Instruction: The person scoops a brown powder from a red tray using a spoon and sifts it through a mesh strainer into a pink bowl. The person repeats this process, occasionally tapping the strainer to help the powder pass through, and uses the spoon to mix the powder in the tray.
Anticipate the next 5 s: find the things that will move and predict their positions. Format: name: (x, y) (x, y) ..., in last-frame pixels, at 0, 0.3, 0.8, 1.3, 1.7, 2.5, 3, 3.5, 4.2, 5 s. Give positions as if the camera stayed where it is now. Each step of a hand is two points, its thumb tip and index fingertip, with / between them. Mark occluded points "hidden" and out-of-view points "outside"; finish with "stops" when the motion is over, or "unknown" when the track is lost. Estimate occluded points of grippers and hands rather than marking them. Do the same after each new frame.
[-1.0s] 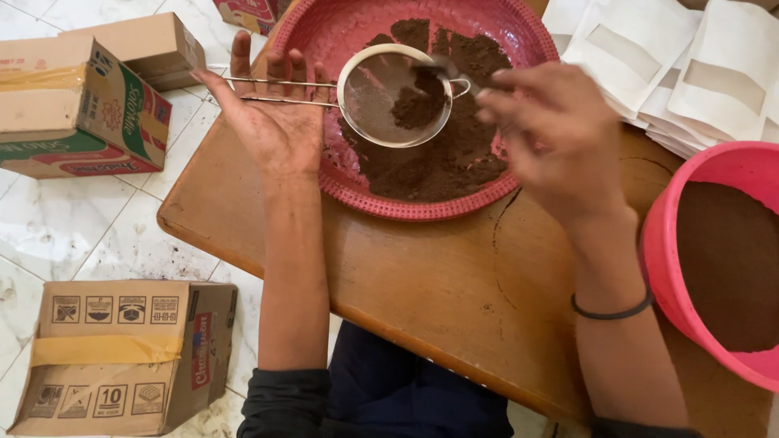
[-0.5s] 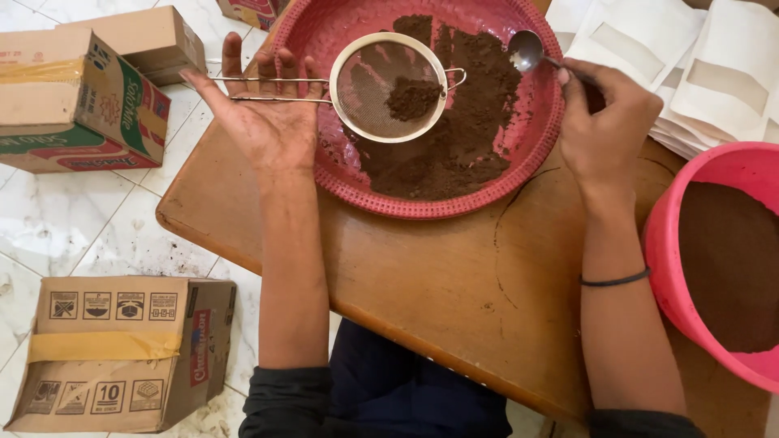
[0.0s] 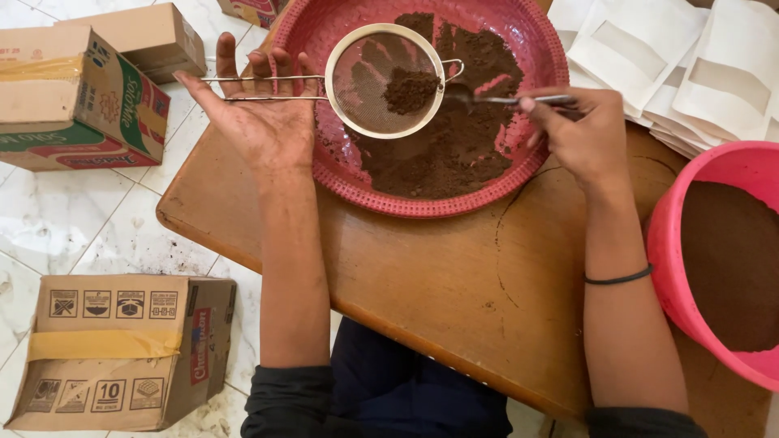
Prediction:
metal mesh strainer: (383, 82) (383, 80) (382, 82) (381, 85) (411, 107) (406, 106) (400, 104) (398, 100) (399, 98) (421, 96)
metal spoon: (502, 100) (491, 128) (492, 138) (502, 129) (505, 96) (450, 105) (466, 94) (545, 83) (543, 174) (543, 174)
pink plastic bowl: (739, 262) (739, 262) (739, 262) (739, 262) (739, 262) (739, 262) (739, 262) (739, 262) (739, 262) (752, 273)
left hand: (178, 70)/(230, 45) (177, 71)/(227, 46) (179, 72)/(228, 46) (181, 69)/(233, 46) (215, 49)/(276, 36) (207, 53)/(269, 42) (200, 59)/(262, 51) (198, 62)/(258, 57) (200, 62)/(254, 58) (196, 77)/(252, 58)
right hand: (519, 101)/(520, 97) (507, 130)/(501, 122) (506, 124)/(507, 134) (531, 105)/(529, 104) (526, 81)/(522, 85) (481, 134)/(452, 126) (511, 127)/(476, 115) (561, 79)/(554, 81) (561, 203)/(615, 152) (634, 298)/(646, 282)

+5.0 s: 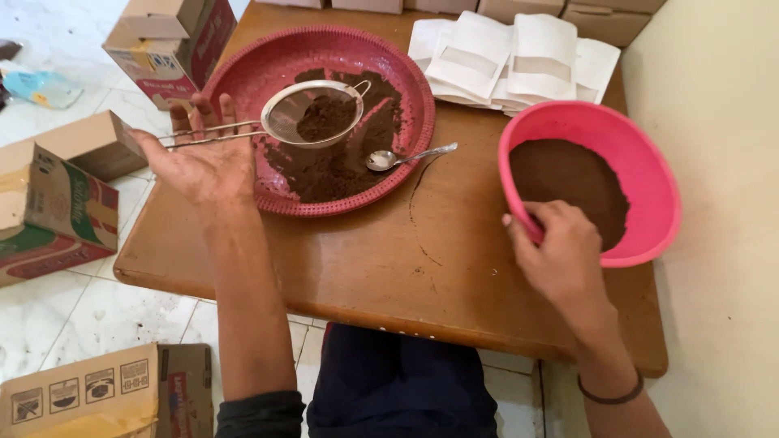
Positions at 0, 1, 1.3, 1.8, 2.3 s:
metal mesh strainer: (312, 114) (392, 132) (493, 151) (519, 173) (527, 199)
pink plastic bowl: (588, 183) (510, 198) stops
left hand: (132, 129)/(175, 112) (188, 71)/(252, 73) (326, 24)/(371, 40) (448, 1)/(485, 8) (483, 19)/(527, 27)
right hand: (510, 221)/(519, 209) (523, 204)/(516, 191) (594, 96)/(580, 105) (554, 100)/(533, 109) (520, 116)/(512, 127)

